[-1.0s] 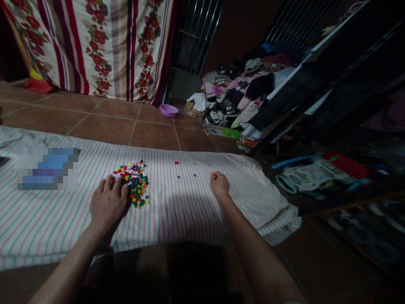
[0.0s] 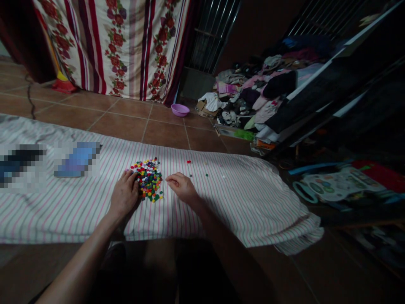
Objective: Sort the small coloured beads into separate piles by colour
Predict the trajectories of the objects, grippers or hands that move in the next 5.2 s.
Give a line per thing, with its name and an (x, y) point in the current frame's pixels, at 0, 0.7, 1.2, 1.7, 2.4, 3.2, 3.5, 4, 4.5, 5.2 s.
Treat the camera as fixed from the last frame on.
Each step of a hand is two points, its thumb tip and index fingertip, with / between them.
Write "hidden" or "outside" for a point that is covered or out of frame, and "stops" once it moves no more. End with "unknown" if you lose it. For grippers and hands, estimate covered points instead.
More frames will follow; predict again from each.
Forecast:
dark brown bead: hidden (161, 177) (165, 180) (225, 173) (228, 167) stops
right hand: (171, 183)/(166, 183) (162, 181)/(160, 178) (167, 182)/(165, 182) (227, 176)/(223, 174) (232, 168)/(227, 166) (199, 182)/(195, 179) (168, 194)/(163, 193) (169, 196)/(161, 194) (155, 194)/(150, 192) (151, 189)/(147, 190)

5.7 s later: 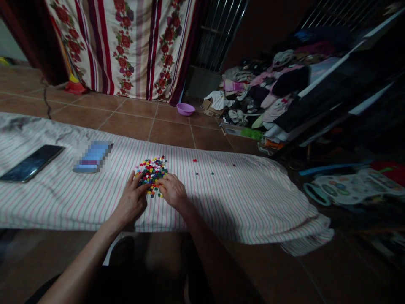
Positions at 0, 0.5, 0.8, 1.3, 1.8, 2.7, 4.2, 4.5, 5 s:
orange bead: hidden hidden hidden hidden (164, 175) (241, 176) stops
left hand: (142, 191)/(151, 185) (143, 192)/(152, 185) (145, 191)/(154, 185) (141, 188)/(147, 183) (137, 184)/(142, 180) (142, 174)/(143, 172) (130, 183)/(135, 180) (131, 187)/(133, 183) (131, 191)/(134, 180)
right hand: (159, 186)/(155, 185) (156, 186)/(156, 186) (156, 186)/(155, 188) (158, 186)/(154, 188) (166, 178)/(160, 175) (244, 181)/(240, 178) (187, 191)/(182, 188) (172, 197)/(167, 193) (168, 196)/(164, 190)

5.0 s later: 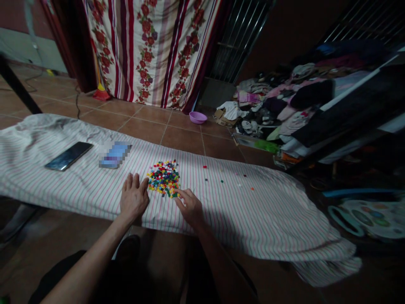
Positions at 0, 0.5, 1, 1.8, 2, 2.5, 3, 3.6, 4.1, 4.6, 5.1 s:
grey bead: hidden hidden hidden (170, 183) (178, 182) (219, 185) (219, 189) (209, 182) (206, 180) stops
left hand: (145, 188)/(148, 179) (162, 192)/(164, 181) (157, 194)/(163, 188) (157, 189)/(162, 185) (158, 190)/(163, 186) (158, 191)/(162, 187) (159, 192)/(162, 187) (159, 193)/(162, 187) (158, 192)/(162, 187) (156, 191)/(161, 187) (148, 187)/(151, 183)
right hand: (177, 197)/(174, 191) (177, 186)/(173, 182) (175, 182)/(169, 181) (173, 187)/(168, 187) (182, 186)/(177, 185) (221, 189)/(218, 186) (221, 194)/(217, 190) (210, 186)/(208, 182) (206, 183)/(205, 179) (203, 179)/(201, 176) (178, 183)/(173, 182)

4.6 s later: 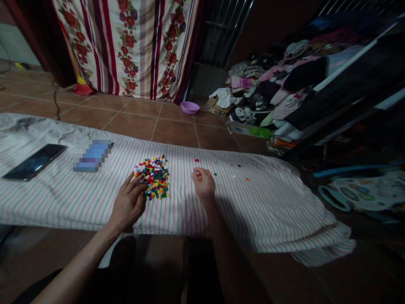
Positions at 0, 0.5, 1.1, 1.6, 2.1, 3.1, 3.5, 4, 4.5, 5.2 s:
green bead: hidden hidden hidden hidden hidden hidden hidden hidden (160, 175) (213, 176)
left hand: (141, 193)/(147, 188) (131, 189)/(136, 184) (127, 189)/(130, 186) (127, 188)/(128, 181) stops
right hand: (194, 174)/(192, 171) (166, 181)/(161, 181) (158, 189)/(153, 188) (157, 186)/(152, 186) (161, 179)/(155, 178) (164, 183)/(158, 179) (170, 179)/(163, 177) (160, 177)/(155, 175) (162, 179)/(158, 177) (214, 180)/(210, 176)

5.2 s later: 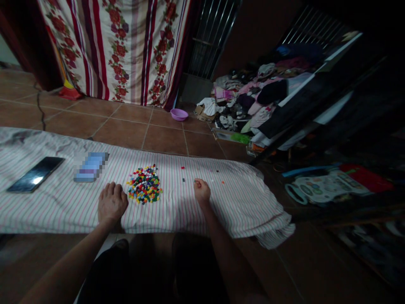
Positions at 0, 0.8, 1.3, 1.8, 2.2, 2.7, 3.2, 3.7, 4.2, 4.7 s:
grey bead: hidden hidden hidden hidden (157, 187) (170, 183) (185, 179) stops
right hand: (197, 184)/(194, 181) (200, 183)/(197, 179) (192, 180)/(189, 178) (159, 188)/(154, 186) (159, 189)/(155, 187) (171, 185)/(168, 184) (185, 184)/(185, 178) (184, 183)/(183, 178) (173, 186)/(170, 184) (145, 195)/(141, 196)

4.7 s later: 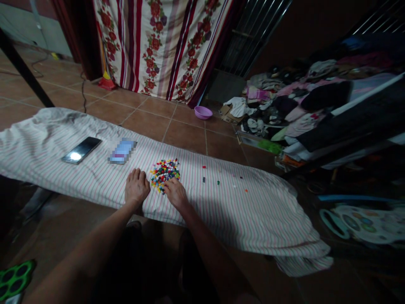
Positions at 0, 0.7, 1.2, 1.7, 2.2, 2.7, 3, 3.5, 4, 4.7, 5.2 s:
yellow bead: hidden hidden hidden (163, 181) (188, 189) (207, 193) (209, 194) (203, 195) stops
right hand: (165, 187)/(162, 186) (164, 185)/(161, 185) (165, 185)/(163, 184) (163, 184)/(162, 184) (190, 193)/(186, 191) (209, 197)/(205, 194) (211, 198)/(207, 195) (205, 199)/(201, 197) (205, 195)/(200, 192) (174, 192)/(171, 188) (174, 192)/(172, 189)

